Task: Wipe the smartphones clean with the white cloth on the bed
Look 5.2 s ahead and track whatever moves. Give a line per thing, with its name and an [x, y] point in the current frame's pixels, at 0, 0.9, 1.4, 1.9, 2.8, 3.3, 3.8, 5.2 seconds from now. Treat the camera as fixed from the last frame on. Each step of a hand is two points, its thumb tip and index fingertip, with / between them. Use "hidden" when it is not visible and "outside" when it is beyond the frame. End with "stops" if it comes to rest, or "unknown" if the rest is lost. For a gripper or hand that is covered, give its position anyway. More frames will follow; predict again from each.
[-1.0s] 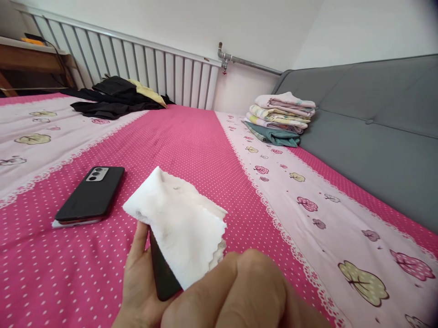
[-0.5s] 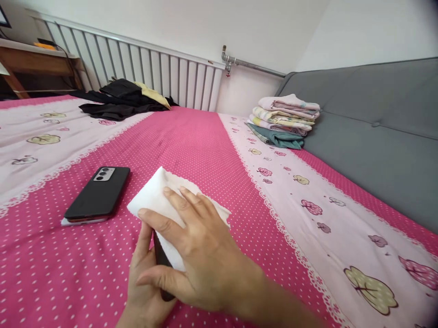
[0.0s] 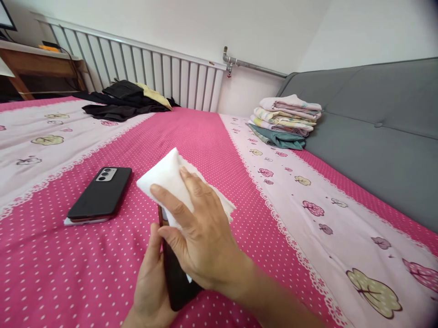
white cloth: [179, 191] [146, 211] [123, 251] [152, 229] [195, 188] [189, 197] [185, 203] [199, 187]
smartphone with glossy gold-brown back: [175, 266] hidden hidden [131, 198] [194, 259] [196, 280] [197, 285] [199, 266]
right hand: [161, 226]/[155, 188] [122, 281]/[97, 254] [114, 321]/[76, 316] [156, 270]/[125, 261] [194, 196]/[196, 166] [161, 230]/[160, 199] [153, 242]/[152, 212] [199, 189]/[200, 168]

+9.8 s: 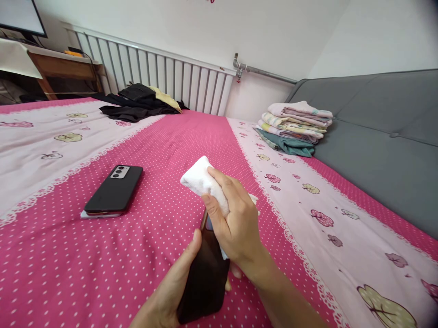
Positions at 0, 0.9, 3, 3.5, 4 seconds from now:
white cloth: [209, 187] [208, 186] [145, 256] [155, 235] [182, 206]
smartphone with glossy gold-brown back: [206, 266] [206, 266] hidden hidden [189, 304]
right hand: [209, 192]/[209, 170] [208, 194]/[209, 171] outside/[92, 303] [118, 300]/[116, 254] [160, 246]/[154, 210]

